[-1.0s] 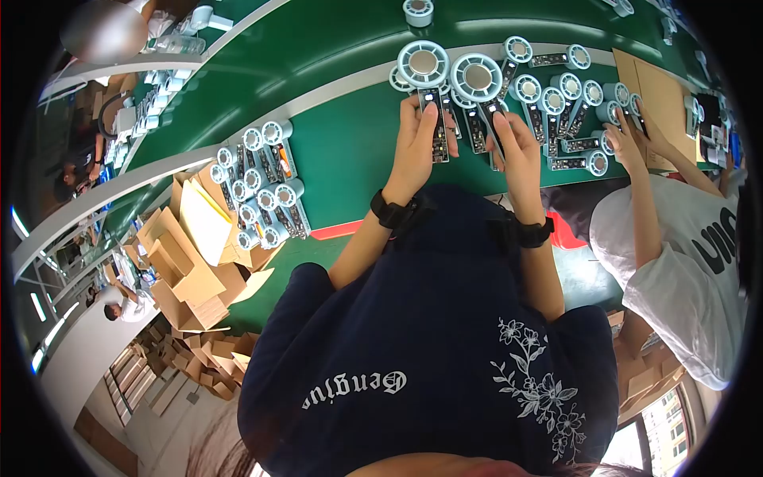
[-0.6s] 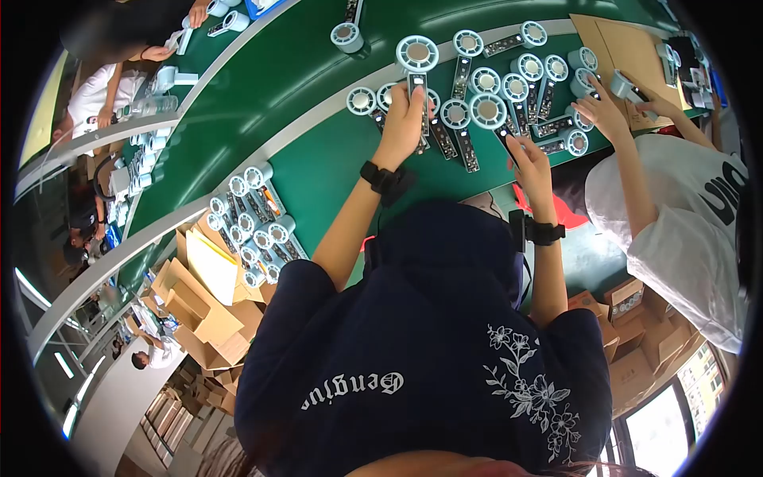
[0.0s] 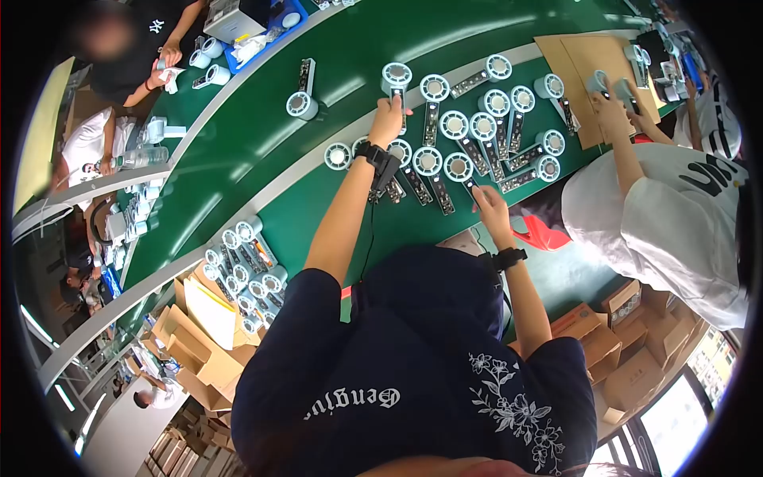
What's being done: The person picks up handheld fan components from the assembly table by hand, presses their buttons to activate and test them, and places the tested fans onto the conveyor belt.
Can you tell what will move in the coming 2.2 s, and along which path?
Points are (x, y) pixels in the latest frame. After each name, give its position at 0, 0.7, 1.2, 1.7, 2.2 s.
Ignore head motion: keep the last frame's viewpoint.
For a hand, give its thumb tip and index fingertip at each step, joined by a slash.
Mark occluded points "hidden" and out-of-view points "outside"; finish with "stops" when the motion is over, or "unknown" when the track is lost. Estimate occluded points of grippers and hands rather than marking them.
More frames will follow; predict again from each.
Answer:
light blue handheld fan with exposed circuit board: (397, 92) (411, 104) (396, 104) stops
light blue handheld fan with exposed circuit board: (304, 94) (304, 94) (304, 94) (252, 144) (238, 225)
light blue handheld fan with orange battery: (253, 243) (253, 243) (253, 243) (251, 241) (279, 230)
left hand: (400, 93)/(397, 101) (412, 115)/(400, 117) (272, 245)/(264, 241) (261, 251)/(249, 251) (290, 233)/(283, 233)
right hand: (474, 188)/(471, 191) (469, 184)/(471, 184) (285, 122)/(273, 106) (274, 121)/(262, 120) (267, 212)/(275, 213)

